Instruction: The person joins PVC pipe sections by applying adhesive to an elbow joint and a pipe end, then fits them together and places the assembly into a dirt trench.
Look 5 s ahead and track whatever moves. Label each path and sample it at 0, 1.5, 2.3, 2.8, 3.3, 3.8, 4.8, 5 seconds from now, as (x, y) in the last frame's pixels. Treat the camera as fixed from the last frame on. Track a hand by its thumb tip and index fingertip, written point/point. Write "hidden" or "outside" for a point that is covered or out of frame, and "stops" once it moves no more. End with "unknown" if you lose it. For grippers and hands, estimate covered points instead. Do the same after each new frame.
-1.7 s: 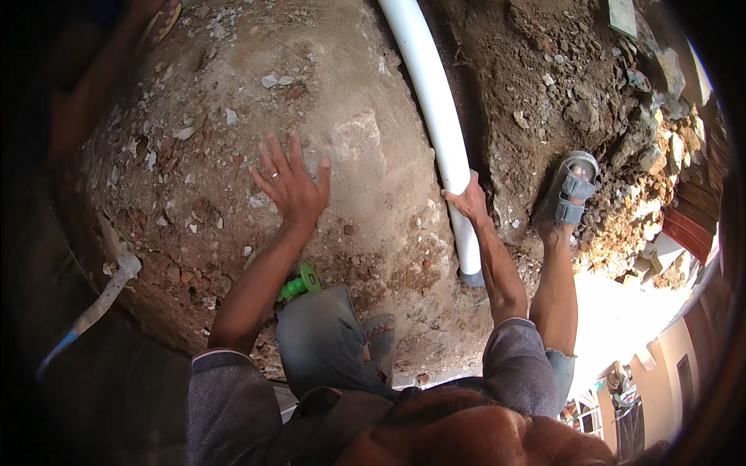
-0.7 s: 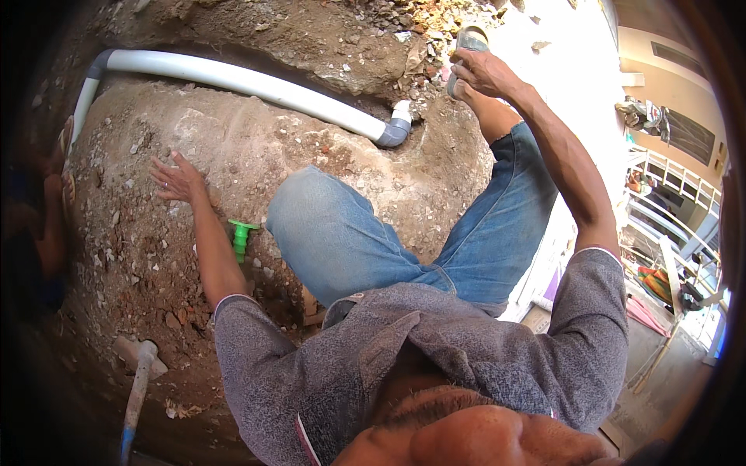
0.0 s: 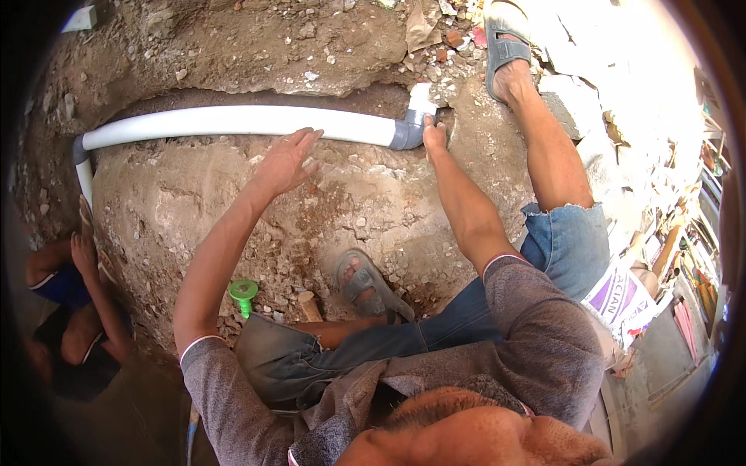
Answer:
white PVC pipe assembly with grey elbows: (233, 119) (240, 135) (236, 128) (240, 126) (228, 120) (224, 120) (236, 124) (233, 122)
left hand: (317, 164)/(316, 130) (342, 149)/(346, 116) (384, 143)/(375, 147) (384, 122)/(379, 129) (276, 108)/(252, 133) (184, 106)/(162, 136) (175, 108)/(149, 136) (172, 105)/(145, 134)
right hand: (429, 116)/(439, 126) (440, 121)/(425, 117) (439, 121)/(423, 114) (441, 114)/(426, 109) (445, 107)/(428, 104) (442, 109)/(428, 105) (457, 122)/(442, 119) (451, 122)/(436, 117)

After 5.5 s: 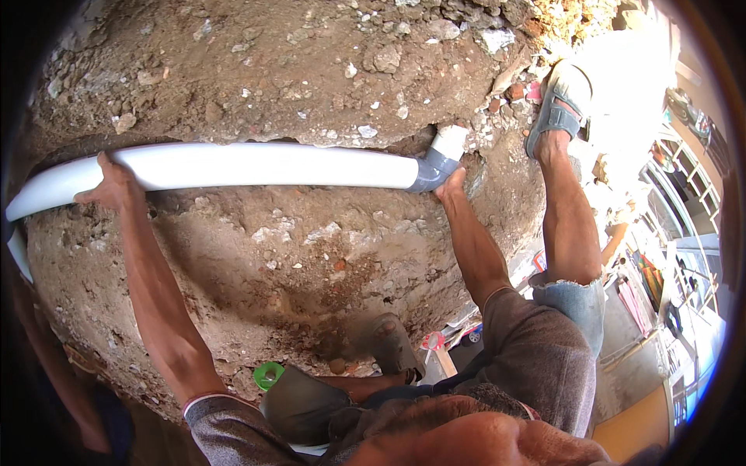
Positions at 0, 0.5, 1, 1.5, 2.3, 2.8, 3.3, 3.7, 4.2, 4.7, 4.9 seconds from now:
white PVC pipe assembly with grey elbows: (210, 164) (201, 167) (198, 169) (204, 178) (182, 154) (188, 114) (176, 125) (172, 134) stops
left hand: (111, 146)/(85, 197) (112, 152)/(84, 201) (100, 153)/(81, 200) (114, 155)/(87, 202) (152, 154)/(116, 192) (173, 133)/(128, 164) (284, 303)/(250, 284) (286, 319)/(250, 309) (281, 312)/(251, 300) (281, 334)/(250, 320) (291, 395)/(256, 370)
right hand: (455, 157)/(441, 147) (454, 159)/(441, 148) (448, 156)/(432, 146) (454, 158)/(438, 150) (448, 151)/(427, 141) (456, 139)/(435, 127) (449, 146)/(436, 142) (615, 223)/(602, 198) (610, 304)/(607, 296) (498, 309)/(492, 297) (481, 278)/(474, 263)

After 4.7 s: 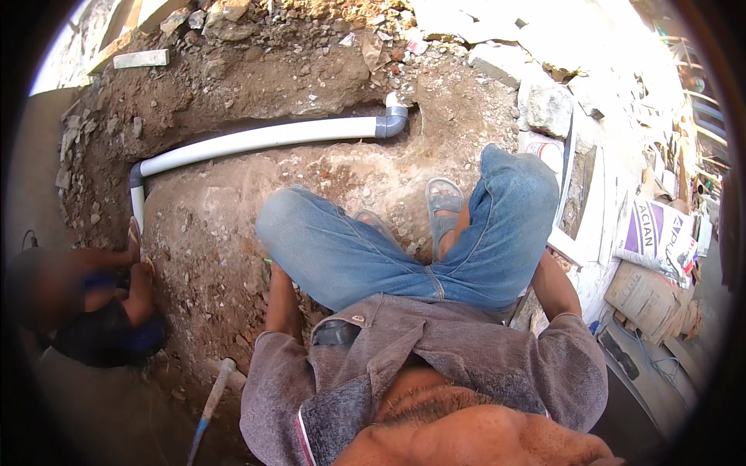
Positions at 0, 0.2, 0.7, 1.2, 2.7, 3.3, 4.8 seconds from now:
left hand: (286, 226)/(269, 217) (260, 214)/(251, 209) (242, 313)/(211, 293) (264, 388)/(234, 375) (265, 356)/(227, 338) (252, 378)/(223, 362) (368, 169)/(377, 142)
right hand: (468, 189)/(468, 190) (442, 172)/(440, 170) (381, 138)/(386, 139) (378, 133)/(380, 131) (378, 129)/(396, 116) (377, 132)/(395, 123) (491, 265)/(492, 260)

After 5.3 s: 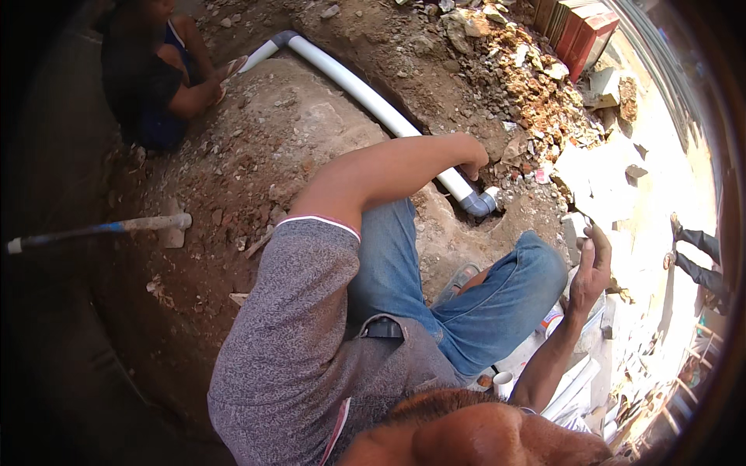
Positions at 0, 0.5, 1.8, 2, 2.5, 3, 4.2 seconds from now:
small grey stone: hidden hidden hidden hidden (527, 166) hidden (506, 225)
brown rubble chunk: hidden hidden (310, 125) (310, 125) (326, 164) hidden (425, 235)
left hand: (474, 180)/(474, 168) (480, 154)/(483, 141) (305, 192)/(296, 186) (320, 189)/(309, 180) (361, 186)/(358, 167) (362, 187)/(362, 171) (423, 237)/(421, 226)
right hand: (587, 247)/(591, 233) (507, 164)/(506, 145) (483, 138)/(480, 125) (498, 144)/(495, 128) (510, 164)/(509, 145) (529, 180)/(532, 164) (503, 235)/(507, 219)

